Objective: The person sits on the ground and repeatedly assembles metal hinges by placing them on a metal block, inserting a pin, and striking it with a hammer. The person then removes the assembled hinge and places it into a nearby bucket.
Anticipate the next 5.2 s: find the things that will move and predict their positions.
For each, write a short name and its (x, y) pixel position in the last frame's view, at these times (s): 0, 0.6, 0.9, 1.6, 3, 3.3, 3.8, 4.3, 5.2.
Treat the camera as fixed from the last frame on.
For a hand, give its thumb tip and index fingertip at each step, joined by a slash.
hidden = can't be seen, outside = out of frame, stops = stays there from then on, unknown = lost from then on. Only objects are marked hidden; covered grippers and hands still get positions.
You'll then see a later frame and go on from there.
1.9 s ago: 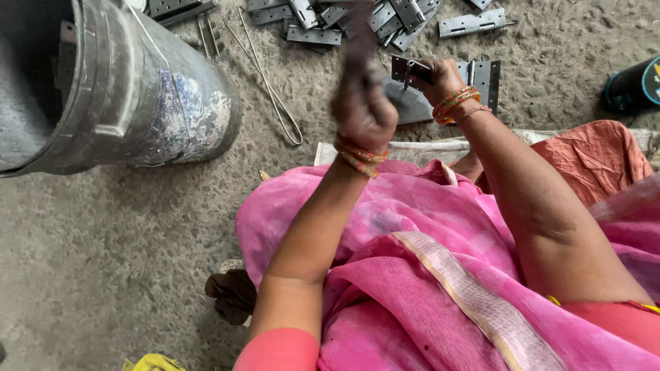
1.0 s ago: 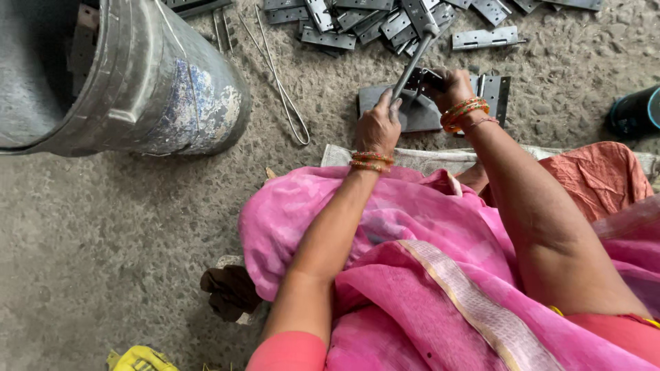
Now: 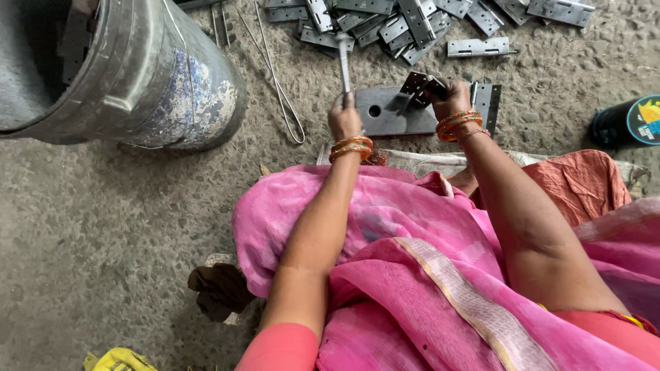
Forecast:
long steel bolt used as a hammer: (344, 70) (335, 86) stops
steel butt hinge: (423, 89) (399, 107) (403, 103) (480, 104) stops
steel butt hinge: hidden hidden hidden hidden hidden outside (409, 68) (393, 46) (391, 68)
left hand: (347, 84)/(352, 84) (382, 93)/(374, 101) (384, 91)/(389, 97) (408, 108)/(413, 108) (404, 80)/(410, 82) (404, 79)/(408, 80) (397, 100)/(387, 61) (395, 66)/(384, 53) (384, 90)/(378, 81)
right hand: (418, 84)/(419, 79) (403, 100)/(402, 100) (412, 100)/(407, 96) (502, 78)/(523, 67) (451, 44)/(459, 40) outside (398, 45)/(410, 45) (436, 55)/(433, 56) (424, 68)/(423, 68)

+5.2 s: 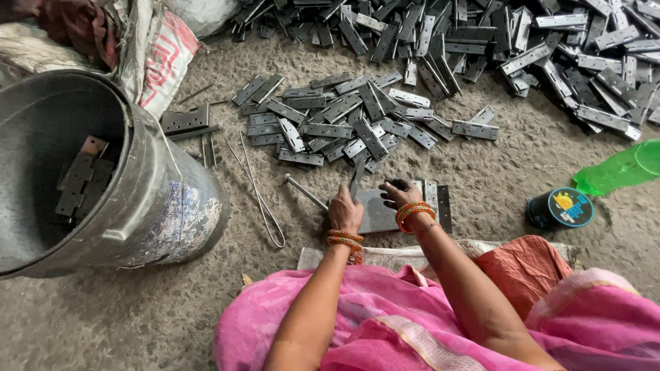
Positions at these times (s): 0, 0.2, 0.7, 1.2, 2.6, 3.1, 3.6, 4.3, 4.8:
long steel bolt used as a hammer: (308, 195) (308, 195) (308, 195) (308, 195) (308, 195) (308, 195) (309, 199) (299, 213) (358, 203)
steel butt hinge: (357, 179) (351, 186) (352, 193) (346, 181) (393, 188) (384, 195) (373, 209) (369, 203) (376, 208)
left hand: (353, 197)/(347, 190) (350, 204)/(344, 191) (352, 209)/(343, 204) (349, 200)/(337, 195) (373, 205)/(372, 200) (372, 204)/(367, 198) (342, 206)/(321, 209) (335, 194)/(337, 193) (362, 211)/(358, 220)
right hand: (383, 179)/(382, 178) (382, 182)/(381, 179) (374, 183)/(374, 183) (373, 188)/(374, 188) (391, 185)/(385, 176) (380, 186)/(385, 177) (381, 215)/(386, 200) (380, 211)/(384, 206) (378, 218)/(390, 199)

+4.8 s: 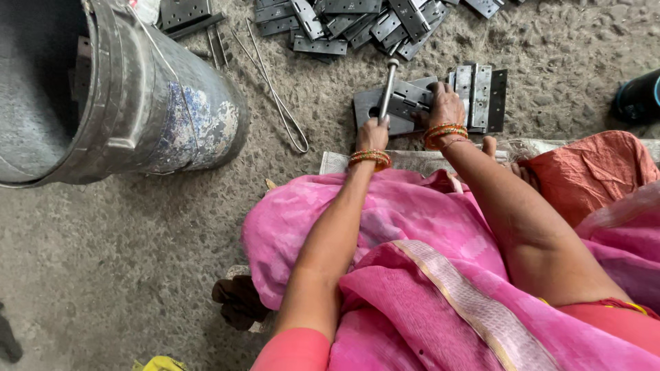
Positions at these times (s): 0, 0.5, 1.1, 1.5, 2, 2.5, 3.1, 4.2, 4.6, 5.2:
long steel bolt used as a hammer: (387, 95) (399, 73) (398, 110) (402, 105) (379, 111) (369, 97) (71, 232) (400, 68) (329, 55) (372, 80)
steel butt hinge: (410, 101) (431, 102) (435, 101) (435, 102) (428, 97) (410, 80) (405, 79) (397, 89) (404, 86) (403, 89)
left hand: (392, 104)/(388, 116) (382, 106)/(382, 100) (387, 127)/(383, 128) (386, 126)/(384, 129) (372, 123)/(367, 125) (367, 111)/(363, 112) (269, 114)/(225, 55) (395, 99)/(387, 84) (350, 95)/(340, 70) (368, 100)/(367, 102)
right hand: (412, 113)/(428, 87) (427, 112)/(451, 98) (431, 112)/(456, 103) (427, 111)/(454, 94) (428, 78)/(436, 87) (412, 74)/(418, 68) (399, 81)/(410, 79) (400, 87)/(404, 80) (403, 86)/(408, 81) (400, 87)/(408, 83)

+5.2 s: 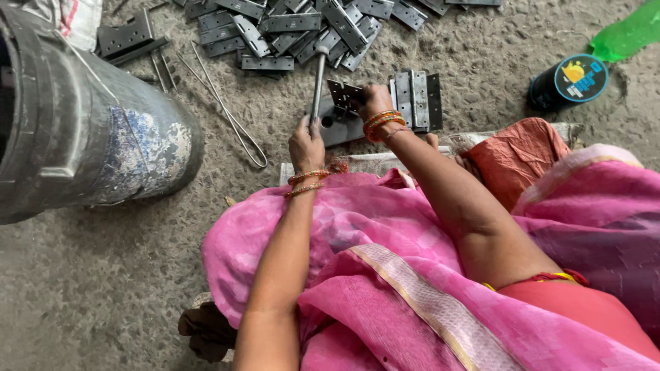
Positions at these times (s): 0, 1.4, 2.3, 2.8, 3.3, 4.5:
long steel bolt used as a hammer: (318, 91) (277, 121) stops
steel butt hinge: (348, 97) hidden hidden (432, 93) stops
steel butt hinge: hidden hidden (344, 46) (379, 89) (334, 61) (316, 97)
left hand: (317, 111)/(317, 112) (329, 60)/(330, 58) (320, 41)/(320, 47) (358, 101)/(362, 72) (337, 82)/(331, 80) (323, 105)/(310, 95)
right hand: (346, 96)/(354, 92) (353, 41)/(365, 4) (337, 63)/(342, 48) (390, 96)/(379, 83) (380, 42)/(382, 42) (346, 92)/(347, 86)

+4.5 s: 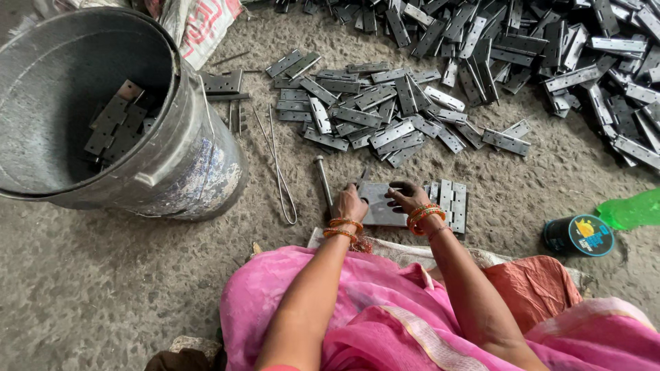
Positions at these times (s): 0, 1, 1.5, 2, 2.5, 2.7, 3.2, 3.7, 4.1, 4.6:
long steel bolt used as a hammer: (325, 188) (325, 188) (325, 188) (325, 188) (325, 188) (325, 188) (325, 188) (323, 183) (325, 188) (355, 144)
steel butt hinge: (360, 182) (387, 187) (406, 185) (413, 185) (404, 183) (405, 183) (404, 189) (402, 186) (403, 193) (397, 197)
left hand: (364, 190)/(356, 179) (378, 206)/(377, 197) (401, 194)/(392, 190) (398, 198)/(391, 195) (394, 189)/(399, 191) (393, 188)/(399, 189) (394, 193)/(400, 192) (337, 186)/(331, 186) (333, 204)/(325, 201) (354, 174)/(352, 165)
right hand: (387, 186)/(387, 181) (393, 183)/(389, 189) (407, 172)/(403, 172) (422, 173)/(408, 174) (413, 172)/(408, 175) (416, 173)/(411, 174) (417, 183)/(413, 181) (399, 183)/(398, 176) (396, 191)/(396, 182) (389, 196)/(388, 187)

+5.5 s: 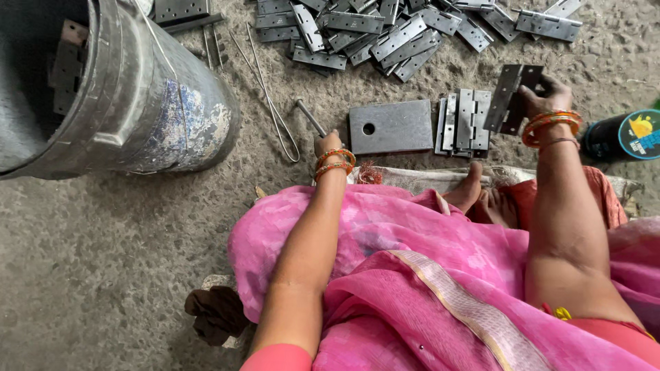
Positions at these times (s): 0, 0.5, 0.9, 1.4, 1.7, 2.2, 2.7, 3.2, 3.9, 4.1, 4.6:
steel butt hinge: hidden hidden hidden (405, 45) (401, 53) (411, 88) (405, 105) (363, 66) (416, 100) (416, 91) (410, 100)
left hand: (333, 124)/(330, 132) (359, 104)/(350, 100) (380, 83)/(375, 78) (391, 69)/(390, 66) (382, 67)/(381, 61) (372, 75)/(371, 77) (409, 111)/(400, 106) (368, 97)/(351, 72) (416, 115)/(405, 105) (411, 104)/(412, 104) (392, 99)/(401, 103)
right hand: (513, 84)/(534, 67) (477, 69)/(491, 49) (405, 69)/(397, 21) (404, 58)/(409, 28) (398, 62)/(402, 45) (415, 39)/(408, 62) (409, 78)/(406, 101) (415, 82)/(412, 84) (414, 74)/(407, 82) (417, 75)/(409, 74) (425, 80)/(414, 80)

